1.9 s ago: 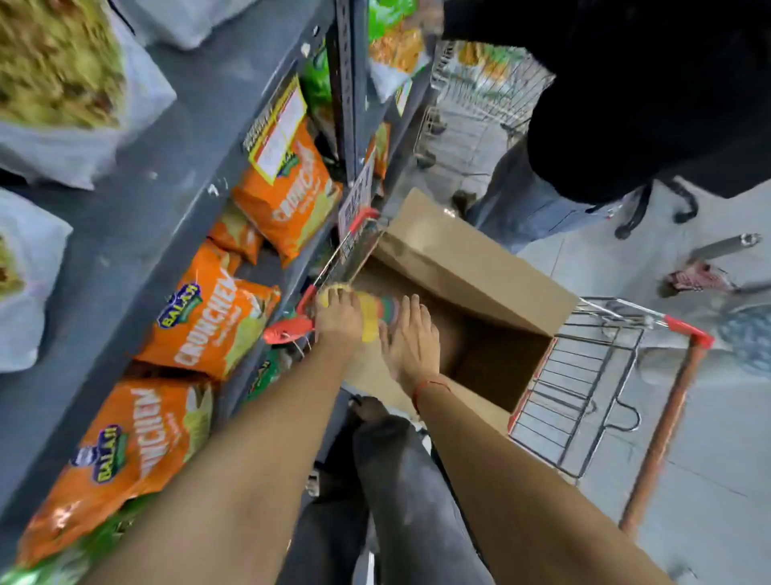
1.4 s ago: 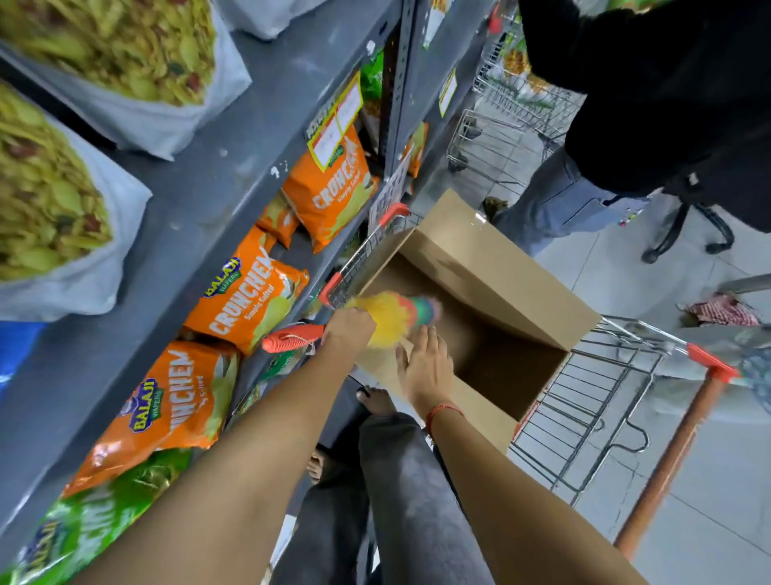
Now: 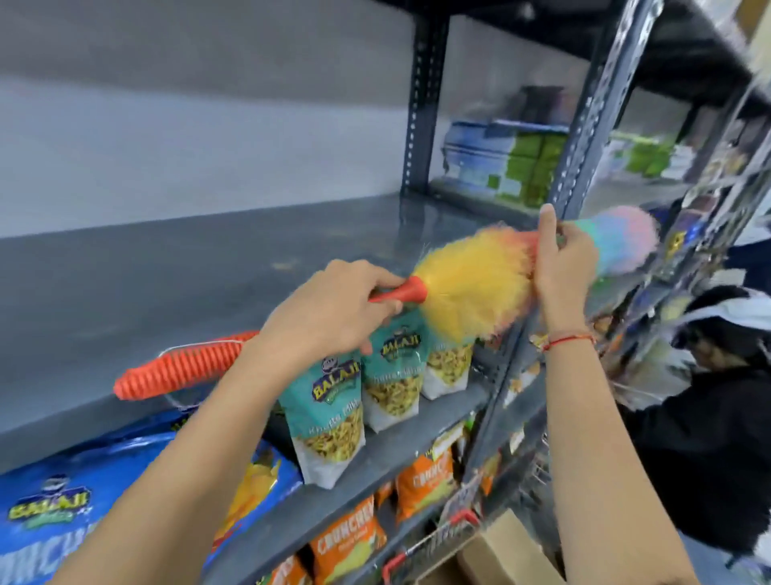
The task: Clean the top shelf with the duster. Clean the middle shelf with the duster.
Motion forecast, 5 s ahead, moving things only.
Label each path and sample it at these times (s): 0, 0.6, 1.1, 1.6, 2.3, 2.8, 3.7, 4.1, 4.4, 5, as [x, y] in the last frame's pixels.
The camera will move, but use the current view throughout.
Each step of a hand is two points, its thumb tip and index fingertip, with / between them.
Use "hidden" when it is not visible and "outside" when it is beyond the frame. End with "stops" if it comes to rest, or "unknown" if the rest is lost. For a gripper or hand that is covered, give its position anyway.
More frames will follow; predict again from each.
rainbow feather duster with red handle: [443, 287] [332, 269] [377, 281] [367, 230] [213, 323] [246, 324] [70, 373] outside outside hidden
left hand: [394, 299]/[412, 298] [284, 285]/[304, 283] [361, 280]/[352, 289] [329, 236]/[327, 239] [166, 352]/[157, 350] [216, 321]/[203, 335] [4, 385]/[21, 378] unknown
right hand: [549, 206]/[547, 252] [418, 185]/[418, 217] [445, 187]/[440, 217] [465, 189]/[458, 204] [353, 225]/[352, 245] [315, 260]/[326, 272] [284, 264]/[292, 286] [51, 323]/[97, 349] outside/[15, 402] outside/[18, 417]

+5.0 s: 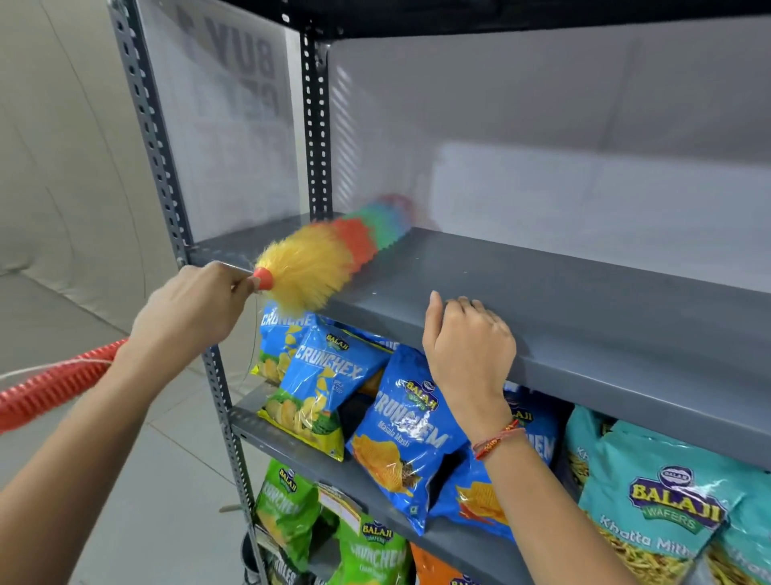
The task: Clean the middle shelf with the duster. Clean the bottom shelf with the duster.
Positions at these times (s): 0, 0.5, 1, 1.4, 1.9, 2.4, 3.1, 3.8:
rainbow feather duster with red handle: [277, 275] [235, 290] [182, 266] [184, 265] [195, 272] [202, 250] [218, 260] [183, 280]
left hand: [262, 271]/[272, 272] [211, 286]/[199, 313] [161, 266]/[164, 272] [161, 264]/[156, 272] [173, 275]/[163, 288] [175, 250]/[166, 260] [200, 263]/[188, 269] [159, 284]/[152, 287]
right hand: [441, 303]/[453, 334] [313, 263]/[328, 283] [272, 289]/[313, 264] [271, 290]/[311, 269] [273, 292]/[312, 268] [275, 295]/[314, 269] [277, 300]/[312, 270] [277, 296]/[309, 264]

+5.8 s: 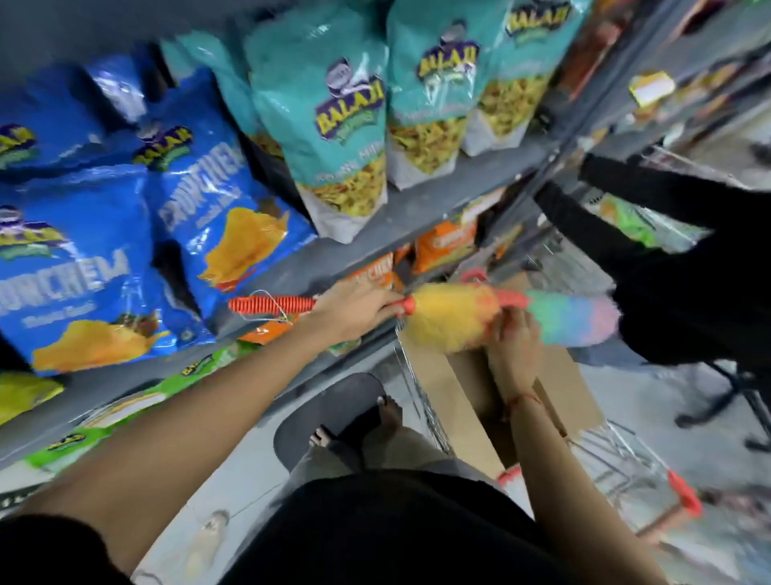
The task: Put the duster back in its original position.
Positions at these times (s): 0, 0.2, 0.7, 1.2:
rainbow feather duster with red handle: [426, 310] [425, 325] [420, 329] [437, 316]
left hand: [408, 303]/[412, 296] [414, 317]/[413, 315] [399, 322]/[398, 325] [411, 307]/[414, 308]
right hand: [497, 331]/[505, 323] [483, 343]/[489, 347] [471, 362]/[476, 362] [457, 349]/[463, 341]

